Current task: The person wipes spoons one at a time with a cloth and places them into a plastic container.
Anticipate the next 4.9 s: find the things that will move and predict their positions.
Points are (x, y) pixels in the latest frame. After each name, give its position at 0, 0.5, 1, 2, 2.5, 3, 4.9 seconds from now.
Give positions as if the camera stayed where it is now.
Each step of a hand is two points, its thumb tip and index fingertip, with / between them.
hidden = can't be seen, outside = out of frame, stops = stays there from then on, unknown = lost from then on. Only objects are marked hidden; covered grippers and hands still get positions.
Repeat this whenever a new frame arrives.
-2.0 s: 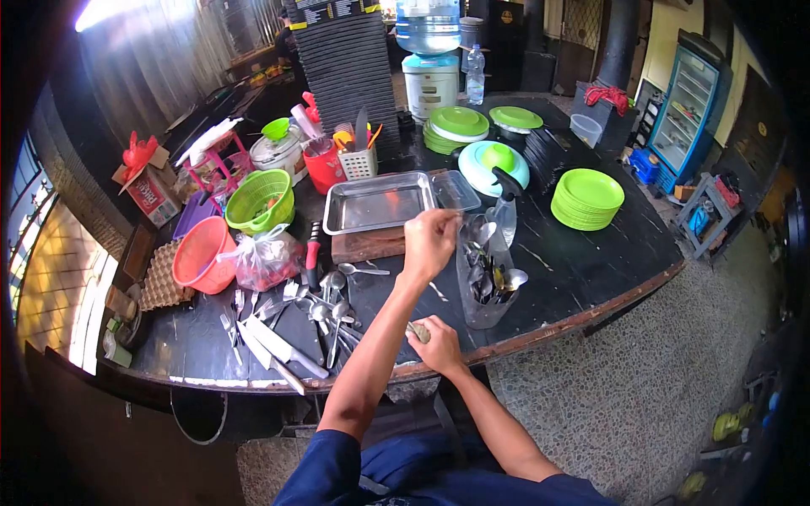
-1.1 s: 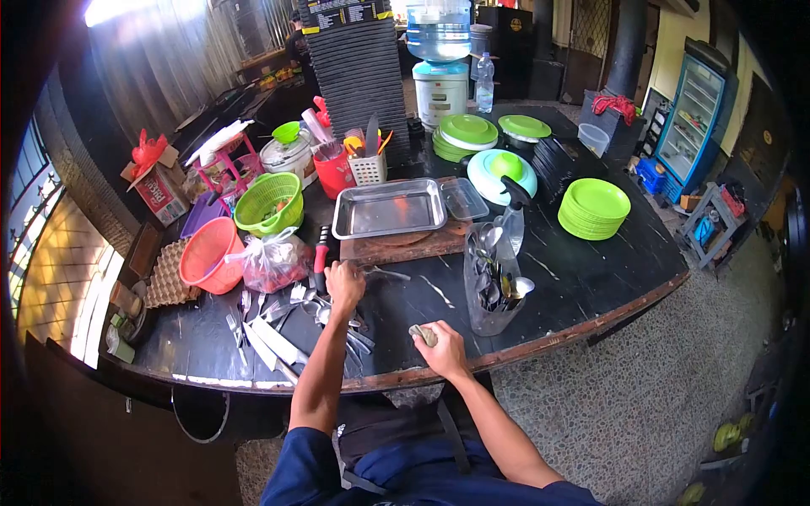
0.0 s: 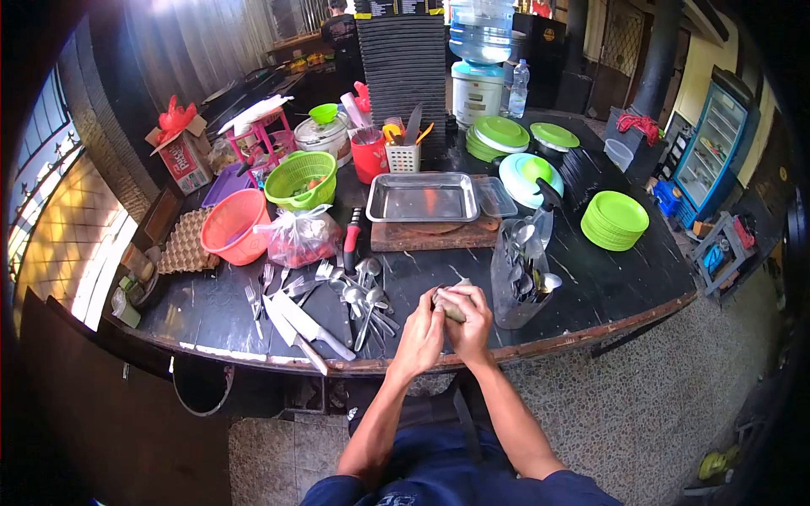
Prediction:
grey-beige wiping cloth: (452, 306) (433, 332) (424, 343) (446, 317) (444, 314) (441, 336) (438, 339)
metal spoon: (438, 304) (424, 315) (413, 325) (432, 315) (431, 292) (392, 207) hidden
left hand: (437, 304)/(438, 290) (421, 327)/(432, 327) (410, 338)/(417, 336) (430, 317)/(430, 322) (424, 290)/(423, 293) (398, 213)/(397, 216) (176, 364)/(197, 399)
right hand: (442, 308)/(444, 291) (431, 337)/(426, 317) (420, 346)/(420, 325) (436, 319)/(439, 315) (428, 310)/(429, 311) (431, 336)/(435, 329) (430, 341)/(431, 335)

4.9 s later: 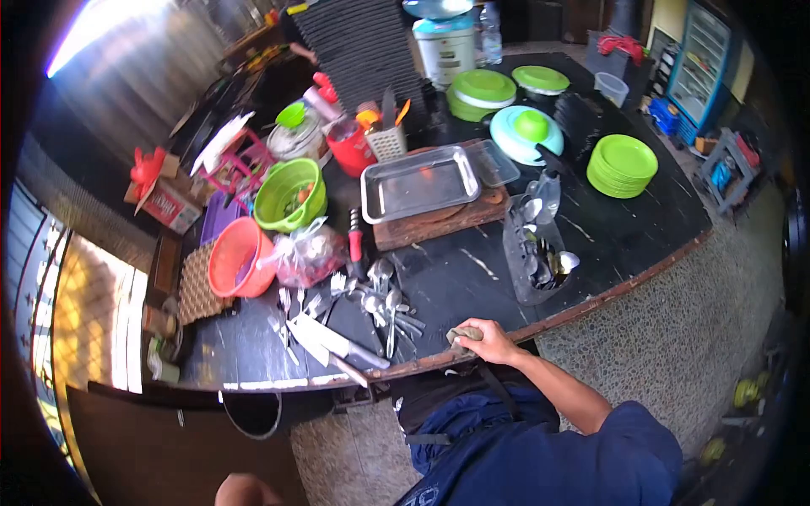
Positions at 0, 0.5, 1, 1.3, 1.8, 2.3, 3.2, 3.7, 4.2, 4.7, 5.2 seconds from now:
grey-beige wiping cloth: (464, 335) (463, 316) (461, 318) (462, 317) (466, 302) (464, 286) (456, 294) (457, 281) (454, 308) (454, 316) (467, 297)
metal spoon: hidden hidden hidden hidden (357, 292) (450, 294) (445, 306) (455, 301) (432, 300) (438, 287) (412, 274)
left hand: (252, 490)/(276, 499) (406, 333)/(408, 328) (365, 282)/(344, 290) (356, 287)/(347, 291) (359, 282)/(354, 276) (453, 301)/(461, 293) (430, 297)/(449, 315) (455, 304)/(467, 316) (432, 296)/(435, 285) (435, 285)/(441, 274) (408, 274)/(416, 276)
right hand: (457, 340)/(457, 332) (456, 317)/(459, 308) (455, 318)/(457, 309) (455, 319)/(457, 309) (459, 302)/(460, 294) (461, 292)/(455, 272) (453, 298)/(444, 281) (456, 278)/(452, 280) (442, 308)/(444, 298) (433, 320)/(436, 309) (456, 305)/(456, 283)

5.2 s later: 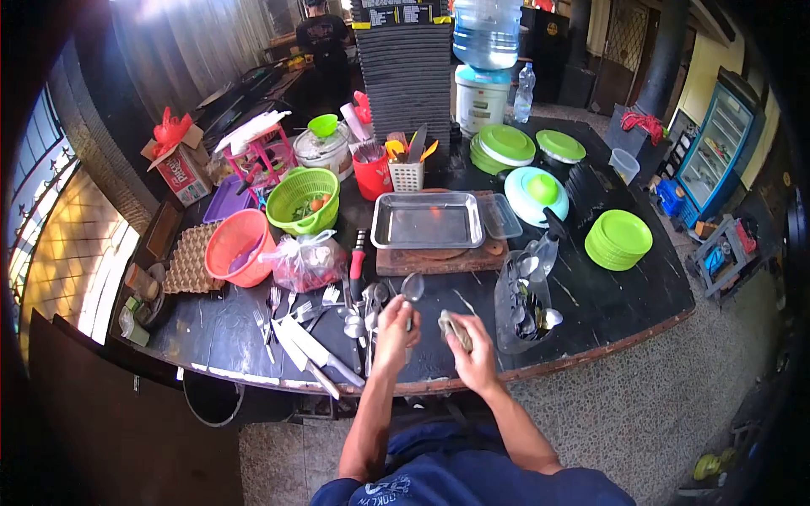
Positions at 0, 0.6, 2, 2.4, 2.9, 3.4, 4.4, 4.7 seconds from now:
grey-beige wiping cloth: (457, 331) (468, 305) (458, 343) (464, 347) (459, 342) (458, 343) (465, 338) (456, 335)
metal spoon: (410, 301) (437, 325) (492, 212) (529, 267) hidden hidden hidden hidden
metal spoon: hidden hidden hidden hidden hidden hidden (394, 288) (439, 348)
left hand: (407, 301)/(414, 303) (434, 327)/(442, 329) (520, 232)/(525, 220) (521, 264)/(530, 252) (399, 293)/(391, 282) (375, 261)/(371, 260) (396, 279)/(397, 272) (442, 313)/(452, 326)
right hand: (446, 337)/(449, 317) (461, 300)/(465, 288) (454, 346)/(459, 336) (454, 346)/(460, 335) (455, 345)/(459, 336) (454, 346)/(459, 337) (460, 340)/(466, 331) (452, 336)/(451, 320)

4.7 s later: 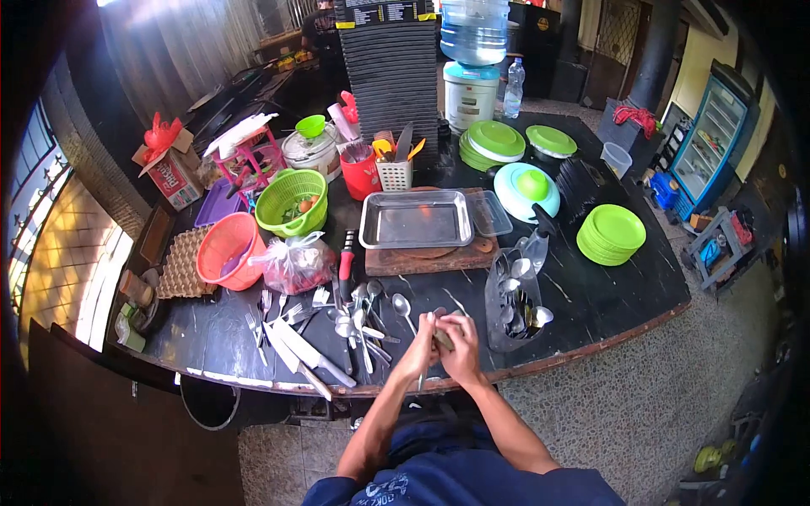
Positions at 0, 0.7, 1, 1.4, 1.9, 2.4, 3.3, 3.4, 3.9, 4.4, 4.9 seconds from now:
grey-beige wiping cloth: (444, 335) (434, 309) (416, 318) (449, 294) (440, 326) (425, 345) (459, 309) (438, 322) (436, 317) (443, 329) (430, 350)
metal spoon: (428, 348) (419, 326) (413, 314) (424, 320) (425, 320) (407, 315) (432, 324) (425, 310) (425, 325) (424, 318) (404, 315)
left hand: (430, 313)/(441, 326) (430, 332)/(432, 314) (411, 320)/(419, 313) (425, 323)/(431, 330) (422, 314)/(406, 304) (401, 305)/(409, 303) (430, 329)/(436, 316) (422, 326)/(430, 312) (424, 324)/(422, 329) (429, 321)/(422, 301) (399, 301)/(405, 305)
right hand: (441, 336)/(439, 320) (436, 313)/(429, 294) (419, 322)/(413, 303) (436, 298)/(442, 281) (433, 321)/(426, 306) (409, 343)/(413, 333) (439, 315)/(432, 302) (427, 322)/(422, 309) (434, 306)/(430, 297) (432, 322)/(423, 319) (415, 352)/(421, 338)

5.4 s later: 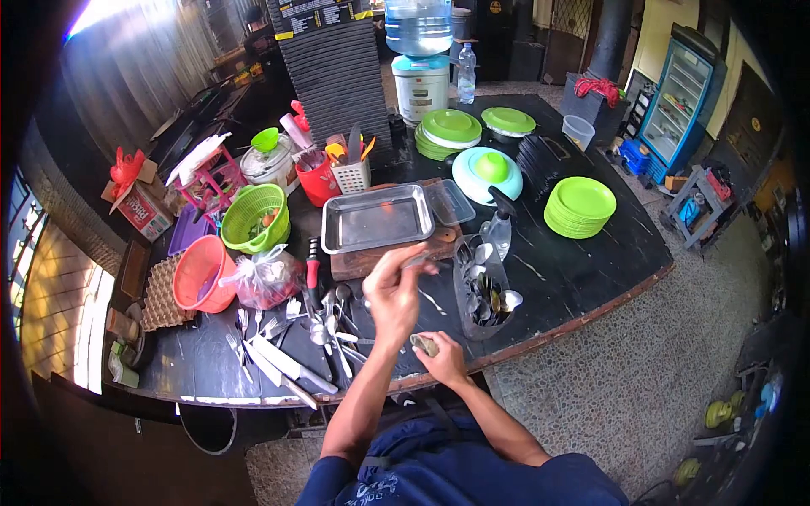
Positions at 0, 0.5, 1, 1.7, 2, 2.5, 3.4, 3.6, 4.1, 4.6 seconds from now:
grey-beige wiping cloth: (425, 344) (429, 349) (421, 347) (399, 309) (382, 307) (383, 297) (405, 325) (399, 331) (401, 361) (399, 366)
metal spoon: (366, 314) (366, 314) (382, 321) (387, 331) (369, 306) (370, 316) (376, 325) (373, 327) (378, 335) (359, 339)
left hand: (417, 257)/(421, 244) (447, 276)/(447, 257) (379, 309)/(368, 307) (398, 315)/(403, 302) (377, 311)/(382, 304) (380, 317)/(385, 306) (382, 323)/(369, 318) (381, 325)/(370, 313) (377, 326)/(379, 320) (335, 306)/(341, 303)
right hand: (418, 346)/(423, 333) (417, 350)/(422, 337) (417, 350)/(419, 337) (400, 310)/(394, 293) (382, 314)/(375, 294) (381, 301)/(375, 280) (391, 322)/(392, 316) (385, 331)/(389, 320) (385, 363)/(390, 348) (387, 369)/(391, 355)

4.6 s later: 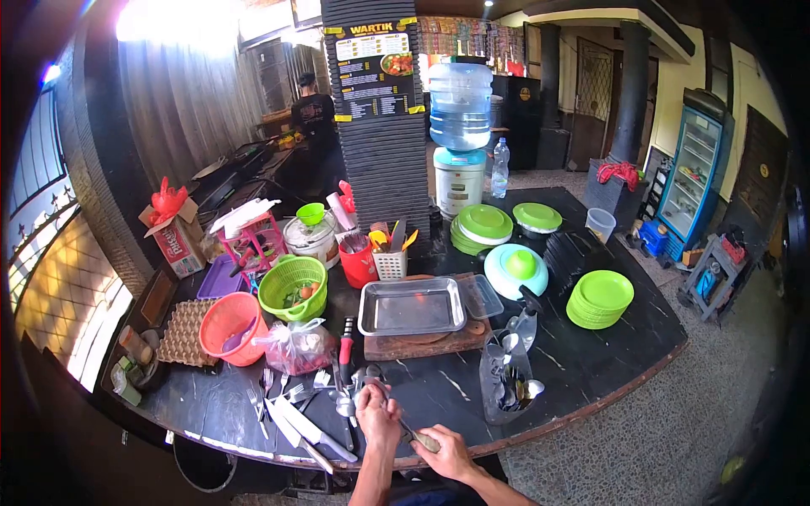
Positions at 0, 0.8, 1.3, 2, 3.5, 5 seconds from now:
grey-beige wiping cloth: (427, 441) (457, 391) (449, 413) (435, 412) (449, 402) (432, 399)
metal spoon: (395, 415) (434, 402) (423, 372) (509, 349) hidden hidden
left hand: (372, 384)/(378, 382) (434, 408)/(438, 405) (423, 372)/(421, 375) (508, 358)/(511, 352) (416, 394)/(418, 379) (419, 401)/(424, 392)
right hand: (415, 443)/(420, 432) (460, 383)/(454, 380) (440, 413)/(445, 403) (442, 420)/(448, 410) (443, 403)/(447, 393) (426, 401)/(429, 385)

